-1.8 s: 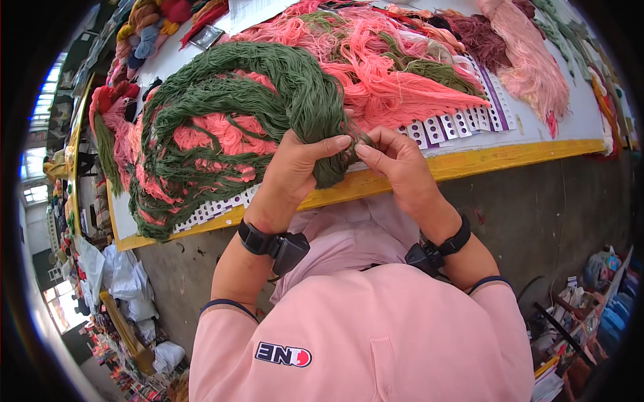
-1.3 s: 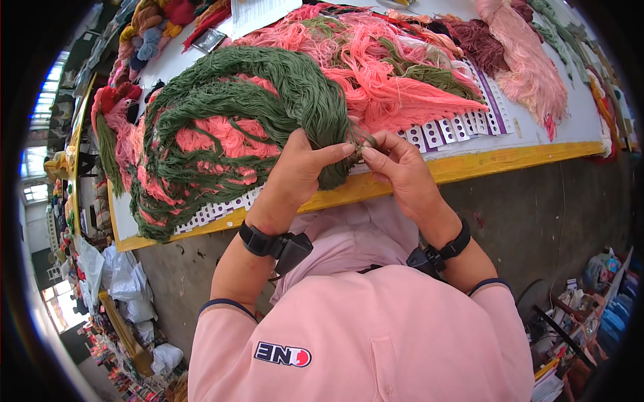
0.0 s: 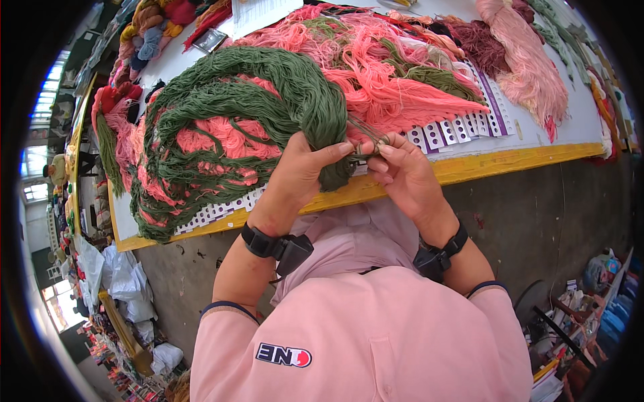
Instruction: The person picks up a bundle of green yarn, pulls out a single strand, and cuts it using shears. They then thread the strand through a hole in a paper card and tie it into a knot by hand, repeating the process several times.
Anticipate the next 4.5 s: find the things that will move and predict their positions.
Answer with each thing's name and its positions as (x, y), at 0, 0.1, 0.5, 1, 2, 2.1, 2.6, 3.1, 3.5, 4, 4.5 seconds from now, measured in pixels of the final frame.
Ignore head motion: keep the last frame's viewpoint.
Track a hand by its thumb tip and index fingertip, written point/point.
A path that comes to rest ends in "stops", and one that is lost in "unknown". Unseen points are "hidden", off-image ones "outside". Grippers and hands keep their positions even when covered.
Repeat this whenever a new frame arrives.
large dark green yarn bundle: (247, 106) (242, 104) (213, 120) (180, 128) (239, 121) (238, 123) (236, 125) (246, 123) (226, 123) (235, 132) (236, 127)
length of green yarn strands: (370, 135) (361, 138) (402, 98) (561, 146) (467, 130) (465, 130) (464, 131) (468, 133) (322, 132) hidden hidden
left hand: (348, 146)/(350, 129) (337, 149)/(343, 129) (150, 114)/(162, 92) (189, 88)/(194, 91) (363, 148)/(360, 145) (365, 146)/(365, 142) (346, 145)/(345, 143) (367, 145)/(364, 143) (206, 113)/(209, 111) (323, 108)/(349, 110) (333, 126)/(346, 118)
right hand: (386, 147)/(385, 144) (385, 152)/(379, 150) (489, 117)/(478, 114) (524, 111)/(514, 104) (367, 138)/(369, 132) (369, 139)/(371, 132) (372, 137)/(376, 135) (371, 135)/(379, 148) (375, 142)/(380, 149) (375, 118)/(366, 113) (358, 145)/(355, 148)

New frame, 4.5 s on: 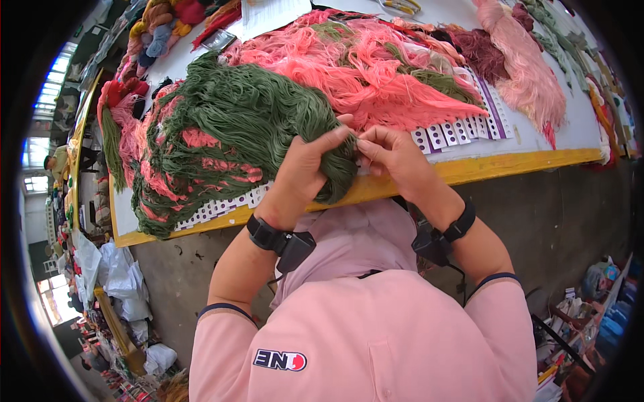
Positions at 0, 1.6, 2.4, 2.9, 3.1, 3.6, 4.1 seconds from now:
left hand: (337, 127)/(350, 120) (347, 143)/(351, 123) stops
right hand: (360, 145)/(358, 148) (377, 131)/(369, 142) (367, 138)/(360, 149) (375, 134)/(368, 145) (375, 133)/(369, 147) (377, 134)/(369, 145) (362, 150)/(360, 156)

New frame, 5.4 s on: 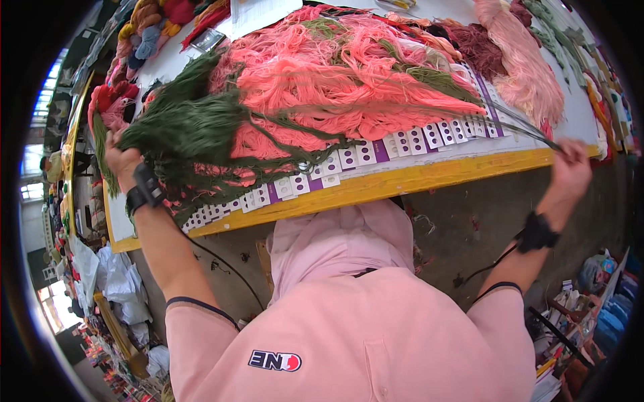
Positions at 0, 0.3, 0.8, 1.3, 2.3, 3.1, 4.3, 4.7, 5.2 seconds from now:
large dark green yarn bundle: (181, 133) (213, 116) (253, 118) (253, 116) (249, 117) (249, 119) (253, 117) (248, 117) (174, 123)
length of green yarn strands: (523, 129) (522, 148) (492, 151) (446, 171) (435, 176) (435, 177) (438, 177) (407, 159) (305, 126)
left hand: (114, 126)/(116, 119) (293, 97)/(300, 104) (390, 141)/(387, 138) (379, 145)/(377, 139) (346, 131)/(349, 128) (375, 147)/(370, 140) (357, 124)/(361, 126) (338, 125)/(341, 123) (99, 74)/(104, 72)
right hand: (576, 144)/(580, 153) (424, 129)/(420, 127) (399, 132)/(384, 118) (391, 140)/(390, 135) (390, 144)/(391, 137) (393, 140)/(392, 133) (398, 149)/(398, 145) (390, 141)/(394, 147) (395, 133)/(383, 138)

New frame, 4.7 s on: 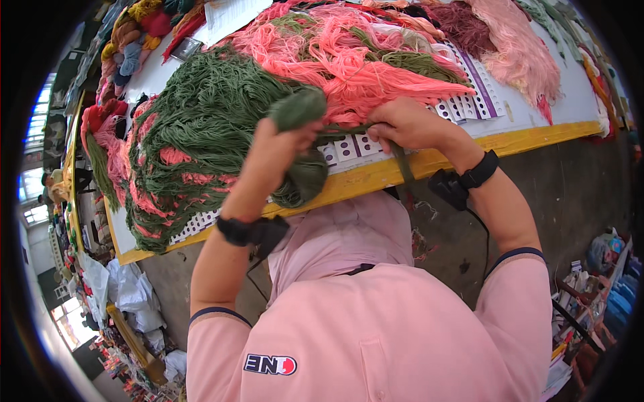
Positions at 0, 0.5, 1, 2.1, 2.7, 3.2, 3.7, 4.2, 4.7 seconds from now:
large dark green yarn bundle: (219, 126) (157, 138) (215, 126) (216, 130) (216, 129) (216, 130) (218, 130) (221, 129) (204, 126)
length of green yarn strands: (392, 149) (288, 123) hidden hidden hidden hidden hidden hidden hidden
length of green yarn strands: hidden hidden hidden hidden hidden (336, 127) (342, 129) (343, 131) (408, 82)
left hand: (313, 121)/(317, 118) (78, 105)/(82, 102) (307, 107)/(342, 103) (329, 139)/(335, 117) (328, 140)/(334, 117) (327, 139)/(329, 117) (331, 141)/(331, 113) (342, 153)/(340, 134) (141, 125)/(152, 105)
right hand: (373, 131)/(379, 136) (376, 123)/(365, 128) (345, 131)/(346, 135) (352, 135)/(348, 146) (356, 132)/(352, 142) (349, 140)/(348, 141) (349, 143)/(348, 145) (341, 139)/(339, 135) (487, 99)/(488, 98)

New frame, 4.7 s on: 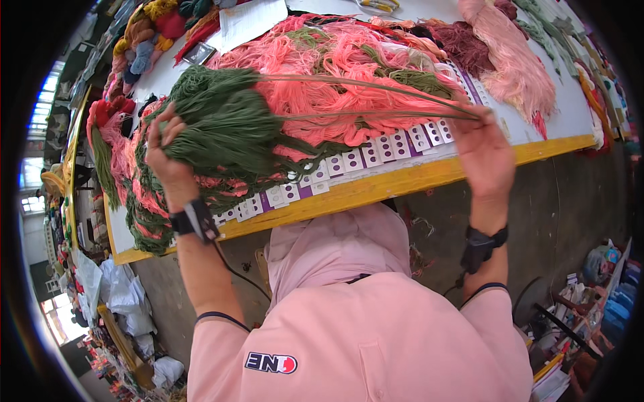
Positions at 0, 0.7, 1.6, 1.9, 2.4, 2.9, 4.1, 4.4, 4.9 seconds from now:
large dark green yarn bundle: (213, 131) (245, 131) (244, 129) (248, 129) (191, 146) (236, 134) (227, 135) stops
length of green yarn strands: (413, 98) (483, 151) (436, 169) (432, 168) (306, 128) hidden hidden hidden hidden
left hand: (151, 123)/(163, 105) (370, 139)/(374, 139) (367, 147)/(364, 147) (369, 133)/(372, 136) (143, 119)/(144, 119) (321, 118)/(351, 120) (341, 153)/(341, 129) (344, 157)/(345, 131) (344, 160)/(346, 132)
right hand: (485, 114)/(485, 113) (390, 137)/(392, 136) (390, 138)/(390, 133) (390, 141)/(393, 141) (387, 139)/(390, 143) (355, 140)/(356, 142) (363, 147)/(360, 153) (366, 146)/(361, 152) (370, 143)/(362, 153)

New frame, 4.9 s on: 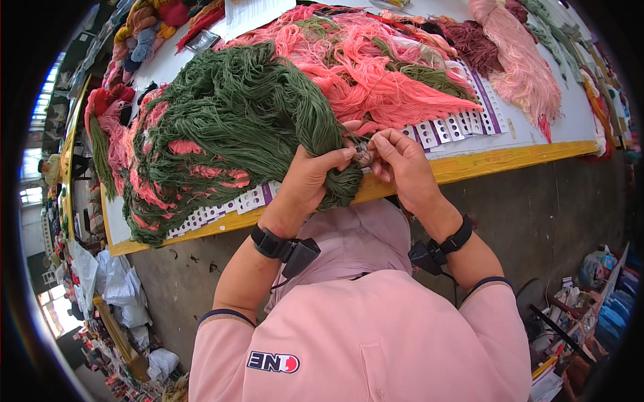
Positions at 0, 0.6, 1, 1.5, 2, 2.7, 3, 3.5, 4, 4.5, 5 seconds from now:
large dark green yarn bundle: (236, 121) (237, 122) (237, 122) (232, 126) (212, 126) (259, 111) (257, 116) (265, 112) (262, 111) (254, 113) (197, 128)
length of green yarn strands: hidden hidden hidden (364, 128) (510, 165) (499, 155) (461, 168) (458, 170) (456, 170) (422, 149) (340, 125)
left hand: (353, 153)/(355, 125) (355, 154)/(356, 126) (355, 153)/(354, 124) (209, 102)/(219, 72) (202, 66)/(198, 77) (402, 137)/(402, 137) (386, 137)/(385, 141) (384, 121)/(384, 123) (380, 132)/(384, 135) (333, 112)/(338, 108) (269, 96)/(271, 109)
right hand: (379, 138)/(371, 147) (367, 151)/(365, 151) (371, 147)/(368, 148) (410, 157)/(408, 161) (550, 131)/(543, 124) (411, 129)/(412, 126) (416, 134)/(414, 129) (413, 141)/(416, 129) (411, 133)/(414, 129) (414, 134)/(418, 139) (457, 186)/(451, 192)

